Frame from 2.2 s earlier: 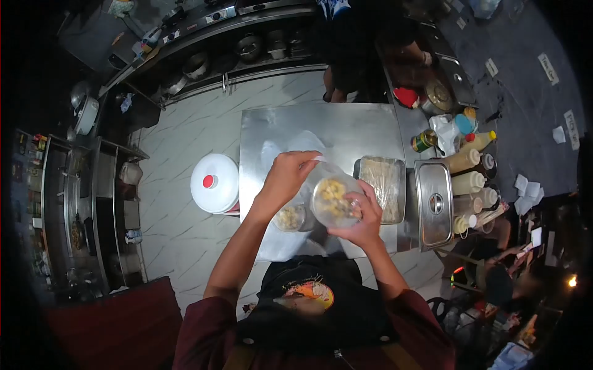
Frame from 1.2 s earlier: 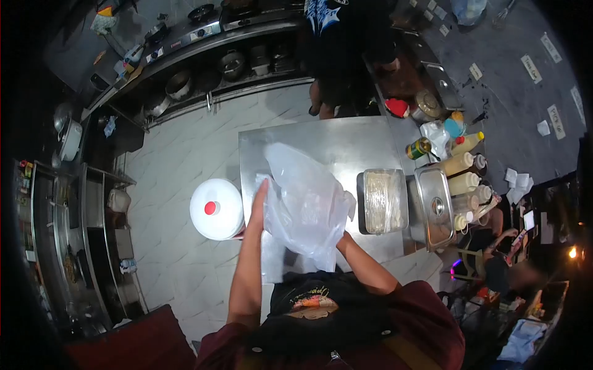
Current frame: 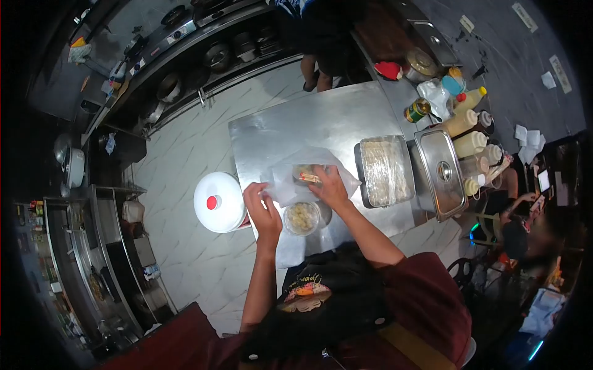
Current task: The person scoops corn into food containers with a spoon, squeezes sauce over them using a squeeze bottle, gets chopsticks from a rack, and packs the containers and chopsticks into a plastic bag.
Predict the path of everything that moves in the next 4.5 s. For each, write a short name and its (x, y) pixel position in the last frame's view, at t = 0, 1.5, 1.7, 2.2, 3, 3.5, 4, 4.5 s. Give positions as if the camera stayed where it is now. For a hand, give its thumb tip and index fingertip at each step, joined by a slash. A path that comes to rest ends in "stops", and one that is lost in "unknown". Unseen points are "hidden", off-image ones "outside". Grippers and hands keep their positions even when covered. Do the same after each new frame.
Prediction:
translucent white plastic bag: (304, 176) (309, 187) (310, 187) (295, 177) (285, 183) (290, 182) (295, 182) (281, 182)
clear round container of corn: (309, 176) hidden hidden hidden hidden (296, 172) (296, 172) (302, 168)
clear round container of corn: (301, 218) (298, 224) (305, 229) (290, 204) (276, 187) (274, 181) (270, 187) (270, 181)
left hand: (271, 193)/(264, 182) (274, 184)/(273, 172) (274, 186)/(272, 174) (264, 189)/(264, 178) (252, 173)/(257, 161) (249, 168)/(263, 166) (245, 180)/(250, 200) (230, 179)/(236, 186)
right hand: (310, 187)/(314, 166) (296, 238)/(292, 216) (307, 247)/(298, 217) (291, 225)/(292, 187) (273, 197)/(263, 169) (274, 183)/(267, 171) (272, 193)/(270, 175) (334, 187)/(351, 165)

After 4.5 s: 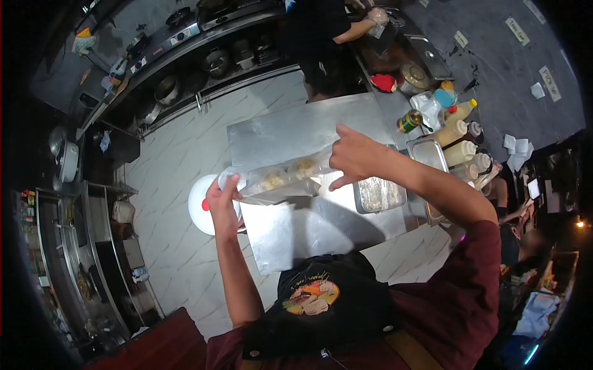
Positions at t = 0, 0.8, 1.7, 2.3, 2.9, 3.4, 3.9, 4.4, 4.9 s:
translucent white plastic bag: (283, 180) (300, 210) (336, 220) (340, 221) (337, 222) (318, 222) (316, 221) stops
clear round container of corn: (303, 168) (317, 224) hidden hidden hidden hidden hidden hidden hidden
clear round container of corn: (271, 179) (294, 202) hidden hidden hidden hidden hidden hidden hidden
left hand: (234, 175)/(239, 182) (260, 172)/(244, 152) (324, 243)/(319, 227) (304, 236)/(301, 231) (292, 235)/(292, 235) (268, 226)/(262, 219) (274, 218)/(285, 229) (320, 242)/(314, 219) (319, 231)/(321, 211)
right hand: (333, 186)/(349, 167) (335, 262)/(331, 256) (324, 242)/(334, 227) (317, 237)/(325, 232) (327, 242)/(331, 237) (355, 236)/(349, 233) (334, 248)/(333, 246) (321, 229)/(323, 230) (328, 229)/(333, 219)

